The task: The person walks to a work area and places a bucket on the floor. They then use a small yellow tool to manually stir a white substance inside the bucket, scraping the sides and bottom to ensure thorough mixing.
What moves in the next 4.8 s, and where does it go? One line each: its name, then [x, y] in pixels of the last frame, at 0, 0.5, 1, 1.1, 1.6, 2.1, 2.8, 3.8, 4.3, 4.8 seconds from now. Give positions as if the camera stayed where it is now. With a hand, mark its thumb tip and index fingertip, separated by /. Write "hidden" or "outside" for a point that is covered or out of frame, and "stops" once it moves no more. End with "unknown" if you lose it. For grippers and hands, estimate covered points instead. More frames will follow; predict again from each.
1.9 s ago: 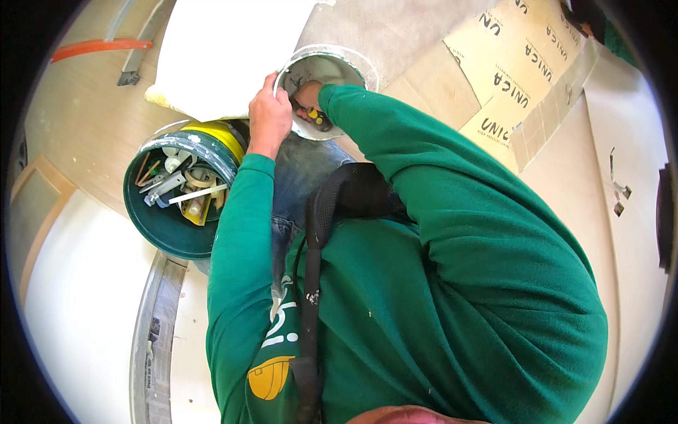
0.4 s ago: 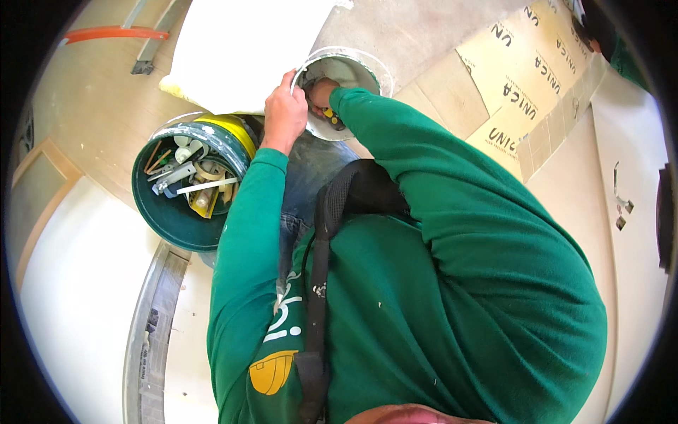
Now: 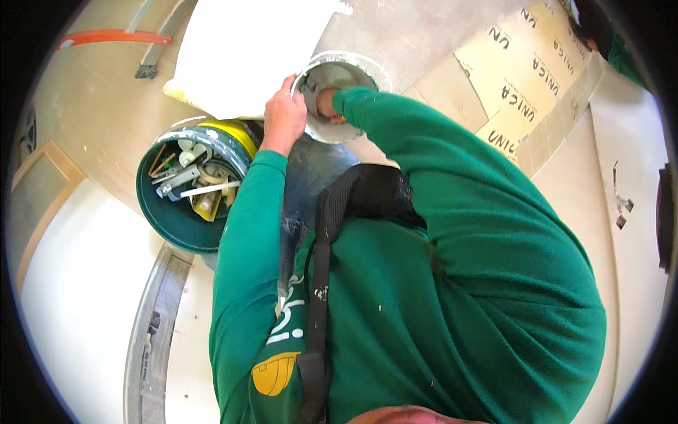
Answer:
putty knife with yellow and black handle: [327, 109] [323, 80] [334, 100] [334, 96] [323, 77] [325, 76] [323, 77] [311, 87] [313, 84] [314, 90]
left hand: [298, 88]/[294, 72] [305, 88]/[286, 78] [300, 107]/[289, 95] stops
right hand: [330, 109]/[333, 109] [326, 91]/[325, 86] [323, 96]/[323, 96] [324, 95]/[324, 95] [323, 80]/[317, 81] [320, 78]/[329, 77] [321, 86]/[327, 79] [315, 96]/[315, 89] [315, 91]/[315, 84] [320, 95]/[321, 88]

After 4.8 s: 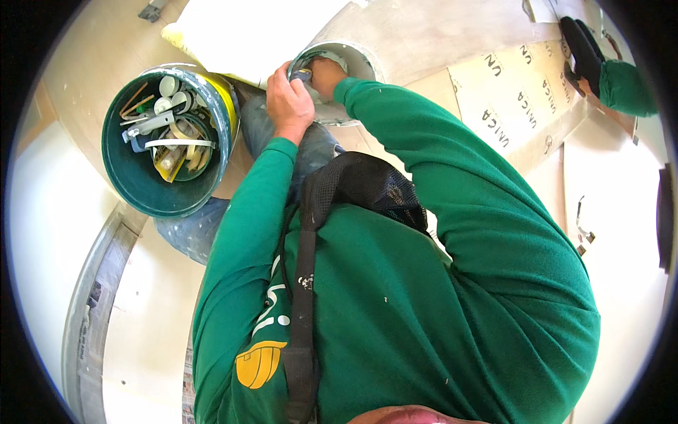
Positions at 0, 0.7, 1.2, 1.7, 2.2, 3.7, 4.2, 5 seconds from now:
small white mixing bucket: [334, 83] [333, 85] [337, 86] [338, 88] [332, 90] hidden [335, 85] [348, 88]
putty knife with yellow and black handle: [305, 72] [305, 76] [313, 67] [307, 69] [301, 83] [304, 69] [319, 68] [349, 69]
right hand: [310, 78]/[312, 71] [309, 77]/[312, 72] [307, 76]/[311, 68] [304, 76]/[307, 68] [299, 84]/[301, 76] [300, 73]/[307, 66] [302, 89]/[303, 85] [346, 81]/[346, 75]

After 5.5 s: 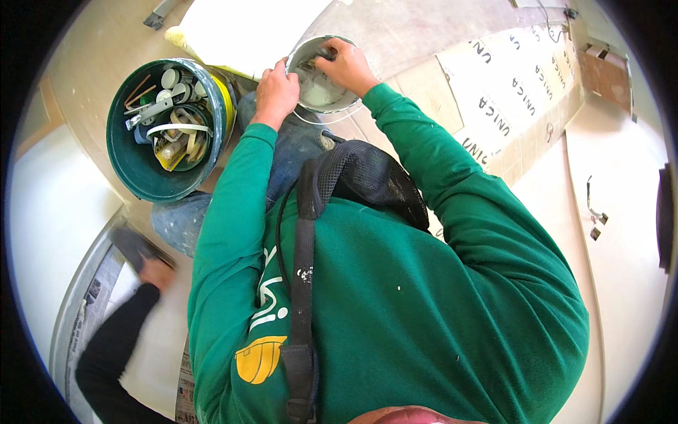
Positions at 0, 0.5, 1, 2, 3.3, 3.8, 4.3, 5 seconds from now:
small white mixing bucket: [325, 74] [331, 74] [338, 82] [337, 80] [337, 84] [331, 82] [333, 86] [339, 84]
putty knife with yellow and black handle: [322, 57] [328, 64] [331, 72] [320, 77] [322, 93] [322, 95] [321, 102] [326, 101]
left hand: [291, 73]/[284, 57] [296, 67]/[288, 49] [300, 70]/[300, 55] [299, 66]/[299, 53] [301, 67]/[300, 53] [298, 66]/[297, 53] [296, 70]/[296, 55] [304, 66]/[303, 52]
right hand: [318, 62]/[326, 51] [331, 85]/[331, 84] [334, 91]/[336, 97] [315, 94]/[320, 94] [315, 74]/[310, 86] [325, 81]/[318, 85] [310, 99]/[309, 100] [329, 100]/[319, 97]

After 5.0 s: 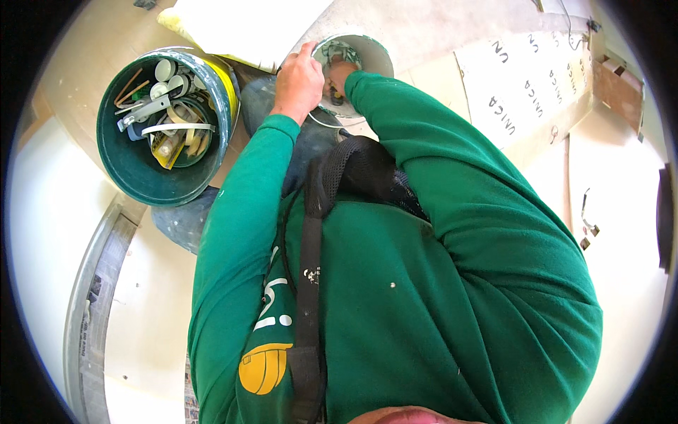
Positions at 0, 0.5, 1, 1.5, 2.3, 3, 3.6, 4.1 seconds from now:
putty knife with yellow and black handle: [334, 89] [331, 79] [324, 76] [324, 69] [325, 78] [334, 88] [331, 81] [323, 70]
right hand: [337, 88]/[326, 84] [337, 56]/[327, 65] [325, 75]/[322, 74] [321, 76]/[317, 71] [323, 70]/[323, 69] [327, 84]/[328, 78] [326, 69]/[325, 60] [322, 51]/[315, 57]

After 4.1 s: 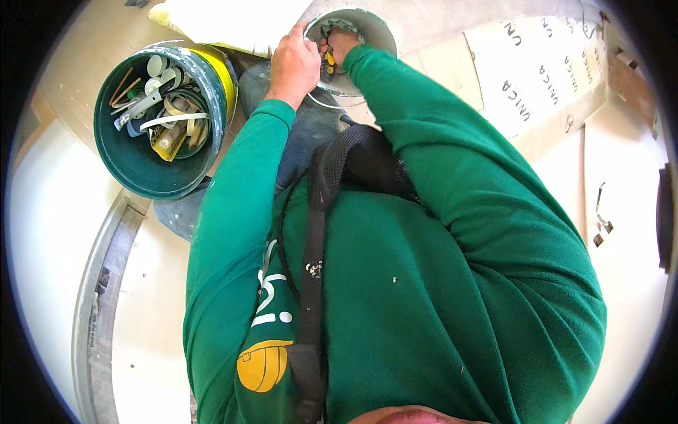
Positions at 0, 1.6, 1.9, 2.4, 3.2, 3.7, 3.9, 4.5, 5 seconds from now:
small white mixing bucket: [350, 53] [354, 56] [357, 54] [353, 53] [351, 64] [351, 64] [354, 65] [360, 62] [359, 61]
putty knife with yellow and black handle: [328, 56] [328, 54] [349, 58] [363, 60] [352, 75] [346, 76] [342, 73] [347, 73] [362, 68]
left hand: [310, 44]/[306, 28] [312, 41]/[309, 26] [314, 38]/[312, 24] [313, 40]/[311, 25] [310, 30]/[307, 34] [310, 31]/[308, 34] [313, 30]/[312, 32] [326, 20]/[321, 28] [327, 27]/[323, 31]
right hand: [327, 36]/[320, 43] [316, 39]/[313, 40] [334, 46]/[333, 47] [345, 50]/[348, 59] [338, 72]/[339, 73] [337, 68]/[337, 63] [327, 53]/[326, 57] [337, 54]/[335, 61] [348, 66]/[349, 66]

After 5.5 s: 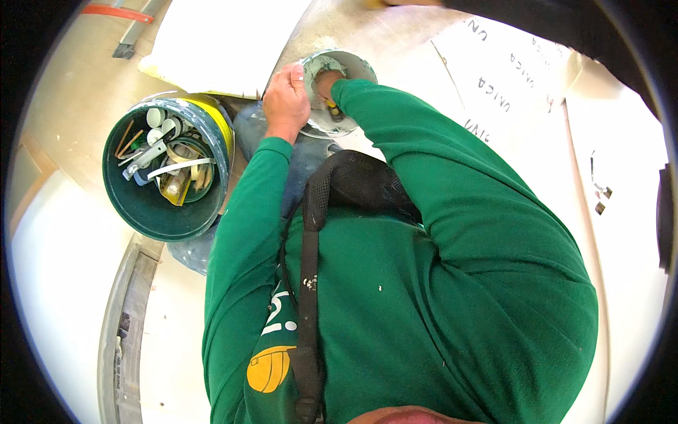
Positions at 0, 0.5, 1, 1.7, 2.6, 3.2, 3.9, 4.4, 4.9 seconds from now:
small white mixing bucket: [336, 91] [326, 96] [330, 90] [321, 86] [352, 88] [318, 104] [319, 126] [321, 125] [319, 120]
putty knife with yellow and black handle: [329, 102] [306, 104] [316, 90] [407, 128] [452, 179] [318, 93] [302, 116] [298, 118] [314, 122]
left hand: [297, 67]/[294, 68] [289, 72]/[288, 74] [294, 63]/[290, 66] [293, 97]/[266, 81] [324, 75]/[334, 42] [288, 90]/[285, 64] [282, 110]/[281, 93] [284, 109]/[285, 91] [282, 98]/[282, 83]
right hand: [315, 83]/[318, 86] [301, 85]/[297, 88] [314, 76]/[309, 84] [401, 119]/[394, 118] [451, 169]/[446, 169] [340, 110]/[343, 110] [308, 117]/[306, 109] [301, 121]/[299, 112] [294, 106]/[298, 113]

